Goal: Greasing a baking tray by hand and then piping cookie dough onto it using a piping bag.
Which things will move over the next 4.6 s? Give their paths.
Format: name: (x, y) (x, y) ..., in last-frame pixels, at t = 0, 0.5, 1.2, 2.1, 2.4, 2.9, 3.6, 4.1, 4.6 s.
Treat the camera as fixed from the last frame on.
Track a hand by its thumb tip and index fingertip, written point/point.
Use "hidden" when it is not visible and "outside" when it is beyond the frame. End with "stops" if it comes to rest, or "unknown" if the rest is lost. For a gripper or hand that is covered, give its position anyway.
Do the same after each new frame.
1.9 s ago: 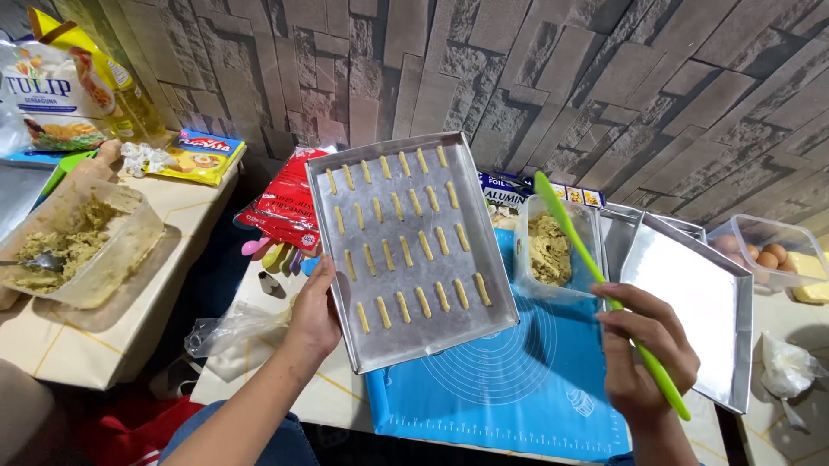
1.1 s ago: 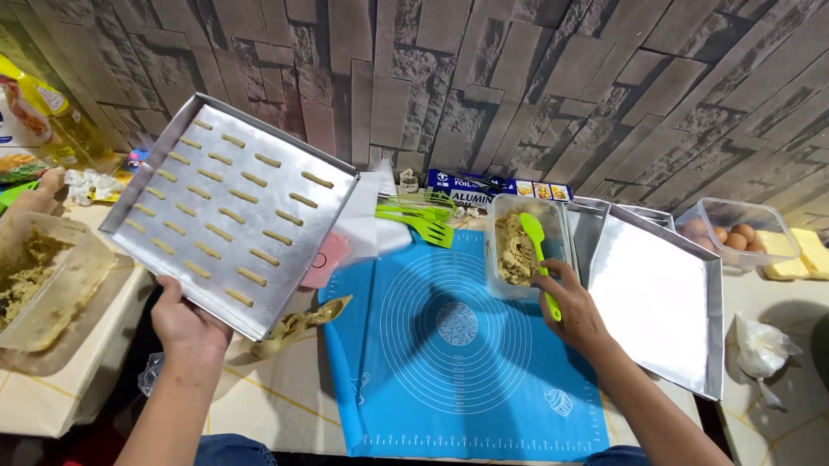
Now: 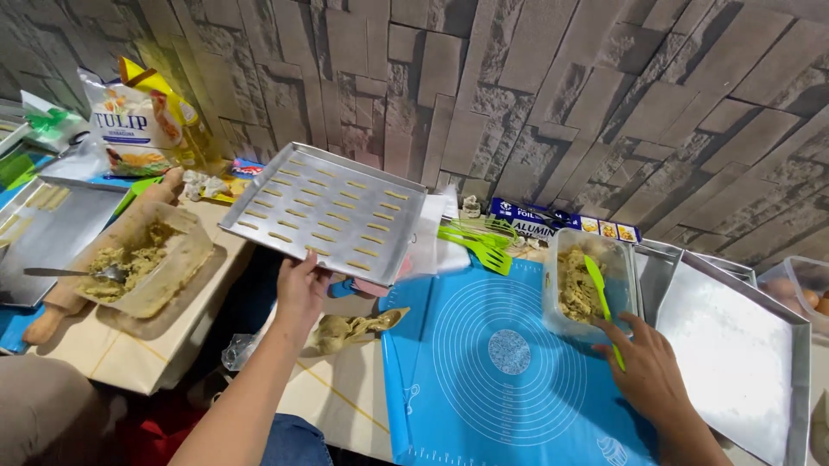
metal tray with piped dough strips: (326, 212) (342, 215) (357, 224) stops
green silicone spatula: (604, 307) (647, 306) (596, 311) stops
piping bag with cookie dough: (334, 334) (334, 334) (334, 334) (345, 330) (339, 331) (349, 327) (490, 381) (506, 408) (509, 414)
left hand: (310, 254)/(309, 250) (334, 245)/(328, 247) (352, 265)/(343, 259) (329, 372)/(338, 307) (328, 362)/(323, 311) (351, 339)/(349, 328) (494, 387)/(495, 382) (502, 432)/(502, 432) (508, 448)/(506, 438)
right hand: (597, 348)/(596, 321) (648, 349)/(633, 331) (582, 362)/(583, 340) (574, 385)/(581, 342) (573, 383)/(581, 343) (571, 373)/(578, 338) (500, 368)/(494, 358) (504, 379)/(499, 345) (503, 374)/(496, 395)

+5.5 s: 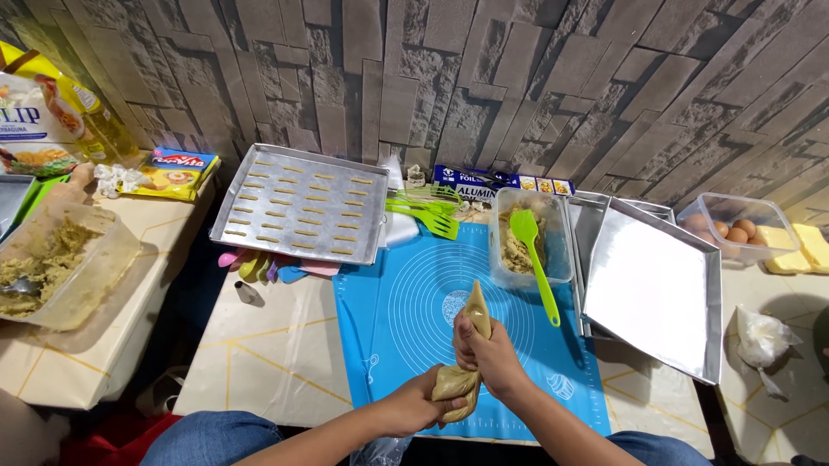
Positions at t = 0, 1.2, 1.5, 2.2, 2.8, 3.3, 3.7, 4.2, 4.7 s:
piping bag with cookie dough: (462, 366) (452, 294) (471, 259) (468, 267) (468, 267) (468, 267) (468, 267) (458, 253) (439, 229)
empty square metal baking tray: (652, 287) (652, 287) (652, 287) (660, 291) (529, 214) (395, 366) (369, 393) (350, 395) (383, 380)
left hand: (465, 401)/(460, 390) (461, 311)/(444, 295) (478, 269)/(457, 256) (392, 389)/(385, 384) (343, 363)/(337, 365) (292, 313)/(307, 340) (307, 328)/(311, 319) (302, 328)/(303, 320) (315, 312)/(316, 311)
right hand: (462, 319)/(460, 334) (463, 262)/(479, 248) (469, 270)/(491, 241) (577, 292)/(594, 311) (525, 355)/(531, 367) outside outside (459, 278)/(448, 273) (432, 235)/(433, 212)

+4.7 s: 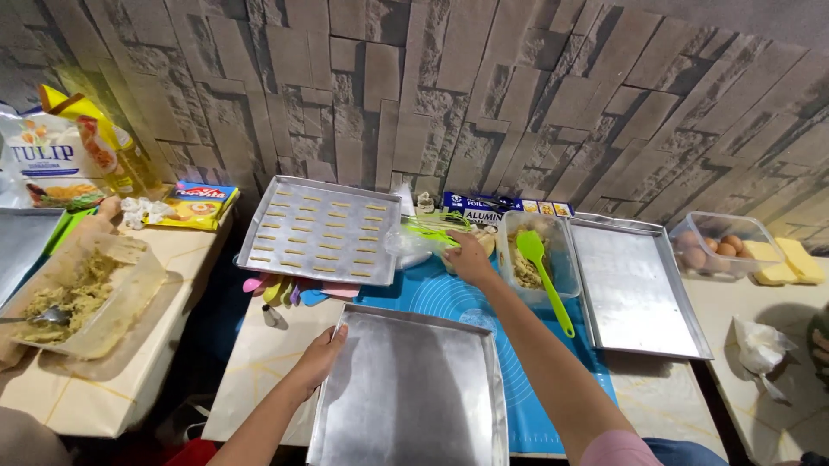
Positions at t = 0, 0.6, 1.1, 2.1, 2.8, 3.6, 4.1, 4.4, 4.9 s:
empty square metal baking tray: (409, 395) (443, 376) (436, 365) (435, 358) (438, 362) (441, 377) stops
small crumpled greasing tissue: (425, 202) (425, 202) (425, 202) (425, 202) (421, 192) (465, 336) (440, 319) (401, 308) (445, 296)
left hand: (343, 329)/(340, 329) (368, 334)/(367, 329) (369, 345)/(357, 335) (372, 340)/(357, 334) (381, 348)/(360, 329) (365, 349)/(353, 320) (373, 363)/(359, 328) (372, 366)/(357, 325) (373, 365)/(359, 320)
right hand: (448, 254)/(448, 232) (463, 254)/(467, 248) (494, 225)/(501, 229) (447, 200)/(444, 198) (421, 186)/(428, 193) (469, 329)/(466, 326) (442, 322)/(438, 317) (405, 314)/(401, 309) (443, 294)/(443, 292)

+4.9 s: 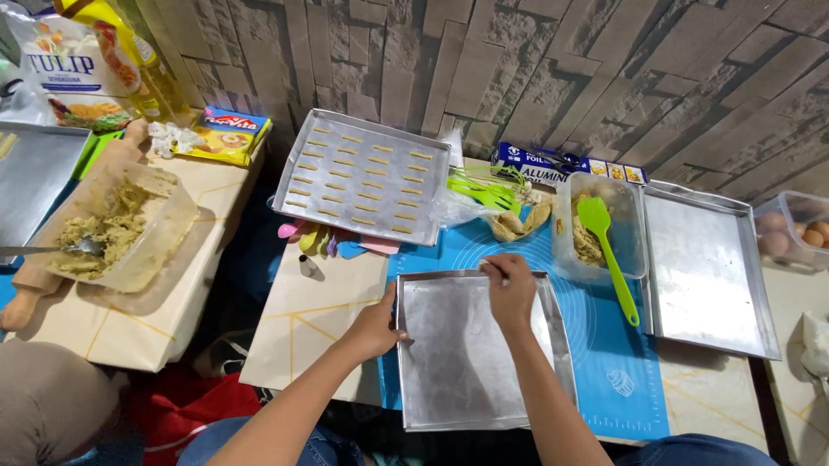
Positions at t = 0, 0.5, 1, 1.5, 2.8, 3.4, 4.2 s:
small crumpled greasing tissue: (486, 265) (493, 291) (429, 292) (412, 293) (428, 358) (412, 359) (529, 288)
right hand: (484, 264)/(484, 262) (492, 288)/(491, 288) (433, 288)/(423, 286) (422, 290)/(406, 290) (430, 358)/(424, 367) (417, 354)/(408, 358) (533, 290)/(528, 286)

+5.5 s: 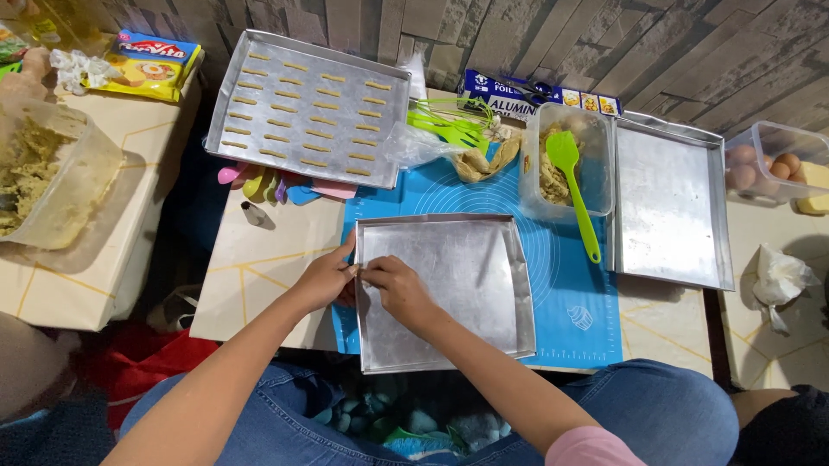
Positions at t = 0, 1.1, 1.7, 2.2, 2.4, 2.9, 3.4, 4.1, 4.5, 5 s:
small crumpled greasing tissue: (359, 272) (429, 303) (432, 308) (474, 232) (444, 257) (442, 240) (414, 317) (439, 273) (429, 273) (429, 279)
left hand: (354, 266)/(354, 234) (358, 261)/(358, 230) (360, 262)/(358, 228) (362, 263)/(360, 231) (363, 263)/(361, 231) (362, 263)/(360, 230) (359, 266)/(356, 232) (436, 310)/(429, 288) (423, 281)/(421, 267) (418, 283)/(419, 272)
right hand: (379, 271)/(358, 276) (443, 304)/(424, 302) (441, 307)/(431, 308) (482, 235)/(472, 231) (458, 260)/(444, 258) (454, 239)/(440, 235) (427, 311)/(414, 317) (457, 275)/(446, 266) (432, 282)/(438, 260) (439, 282)/(434, 270)

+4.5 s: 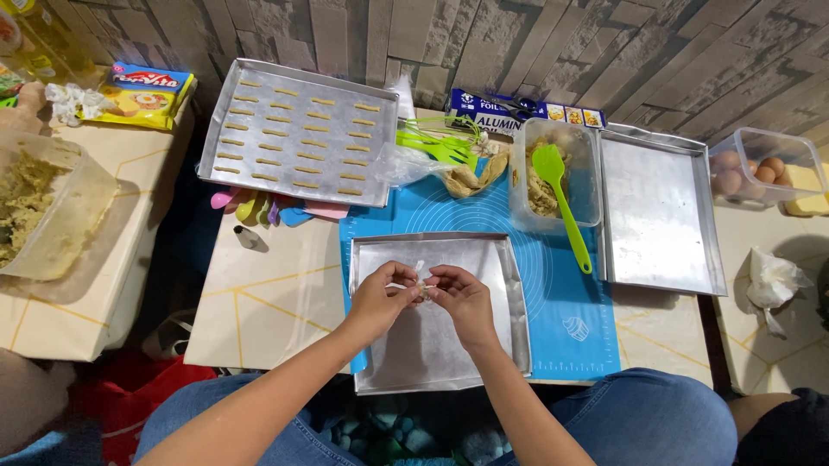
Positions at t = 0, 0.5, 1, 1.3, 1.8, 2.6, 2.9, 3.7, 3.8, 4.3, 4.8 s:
small crumpled greasing tissue: (422, 283) (422, 289) (492, 244) (484, 239) (388, 241) (385, 231) (380, 236) (446, 248) (425, 248) (368, 298) (495, 289)
left hand: (416, 291)/(414, 278) (411, 294)/(412, 282) (359, 276)/(353, 259) (354, 279)/(345, 246) (350, 281)/(348, 244) (349, 282)/(348, 242) (350, 282)/(349, 243) (349, 288)/(347, 248) (349, 288)/(348, 249) (356, 288)/(354, 244) (356, 280)/(361, 232)
right hand: (426, 292)/(431, 270) (433, 292)/(427, 280) (497, 238)/(491, 241) (488, 235)/(484, 238) (390, 241)/(386, 242) (385, 235)/(379, 226) (376, 227)/(375, 230) (444, 241)/(444, 243) (426, 244)/(423, 247) (369, 294)/(364, 306) (492, 291)/(487, 283)

